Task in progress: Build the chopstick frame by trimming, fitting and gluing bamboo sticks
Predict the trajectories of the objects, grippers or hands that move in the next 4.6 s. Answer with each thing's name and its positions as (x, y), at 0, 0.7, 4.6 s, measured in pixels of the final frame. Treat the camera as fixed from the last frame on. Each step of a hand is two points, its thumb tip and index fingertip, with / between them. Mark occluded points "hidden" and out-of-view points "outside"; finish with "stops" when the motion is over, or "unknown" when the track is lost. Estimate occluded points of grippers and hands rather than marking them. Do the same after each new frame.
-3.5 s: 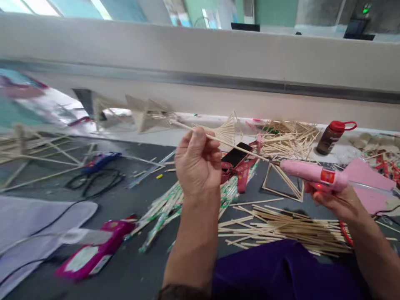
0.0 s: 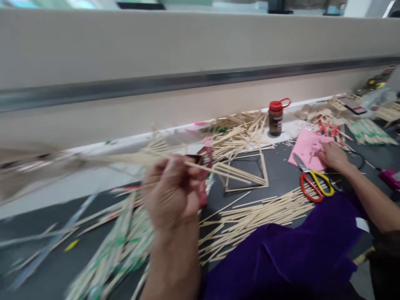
single bamboo stick: hidden (239, 182) (229, 172)
bamboo stick frame: (242, 170) (242, 170) (231, 172)
right hand: (318, 153)/(320, 147) (239, 183)/(234, 184) (236, 172)/(234, 180)

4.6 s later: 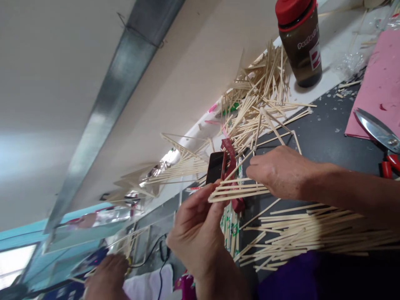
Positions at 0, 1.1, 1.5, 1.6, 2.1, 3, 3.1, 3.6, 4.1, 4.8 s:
left hand: (223, 193)/(209, 188) (222, 194)/(209, 188) (223, 193)/(211, 188) (223, 193)/(212, 188) (224, 193)/(212, 187) (221, 192)/(213, 187) (221, 192)/(213, 188) (221, 191)/(212, 186) (226, 195)/(202, 183) (274, 211)/(262, 189)
right hand: (257, 180)/(259, 189) (256, 187)/(257, 191) (256, 184)/(260, 192) (258, 182)/(261, 192) (260, 181)/(263, 192) (258, 185)/(262, 197) (257, 186)/(262, 197) (255, 185)/(263, 194) (255, 180)/(262, 187) (261, 176)/(262, 179)

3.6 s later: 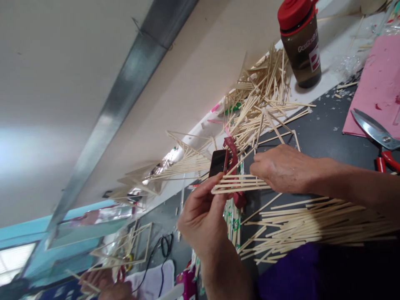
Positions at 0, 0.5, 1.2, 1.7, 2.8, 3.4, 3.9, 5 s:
left hand: (225, 185)/(217, 180) (230, 188)/(209, 176) (275, 203)/(264, 184) (262, 187)/(262, 180) (218, 190)/(214, 181) stops
right hand: (257, 179)/(265, 188) (257, 175)/(263, 182) (263, 171)/(264, 175) (263, 177)/(265, 179) (257, 185)/(261, 190) (257, 184)/(260, 191) (260, 179)/(260, 189) (259, 187)/(260, 191)

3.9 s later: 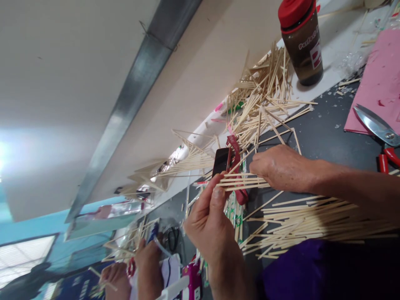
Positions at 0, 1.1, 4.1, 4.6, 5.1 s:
single bamboo stick: (251, 174) (252, 174) (260, 169) (259, 170) (261, 174)
right hand: (261, 176)/(260, 185) (259, 184)/(260, 188) (310, 173)/(306, 178) (310, 174)/(311, 180) (309, 175)/(312, 179)

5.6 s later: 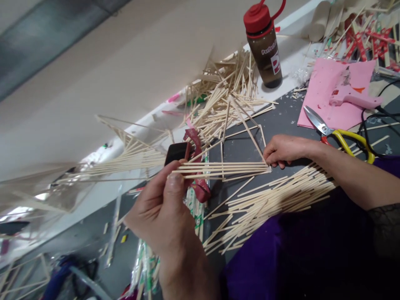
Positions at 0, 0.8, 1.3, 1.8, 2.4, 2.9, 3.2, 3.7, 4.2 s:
left hand: (180, 173)/(174, 162) (182, 172)/(174, 162) (179, 173)/(174, 162) (172, 181)/(170, 168) (171, 177)/(167, 169) (171, 177)/(169, 168) (172, 176)/(169, 168) (177, 174)/(170, 165) (172, 177)/(171, 167)

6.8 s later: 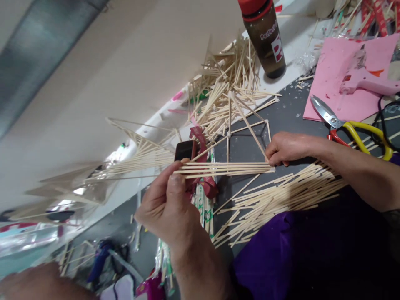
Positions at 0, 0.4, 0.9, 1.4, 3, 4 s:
right hand: (274, 164)/(277, 168) (273, 165)/(277, 169) (274, 164)/(277, 169) (274, 164)/(276, 169) (273, 162)/(277, 167) (267, 170)/(264, 172)

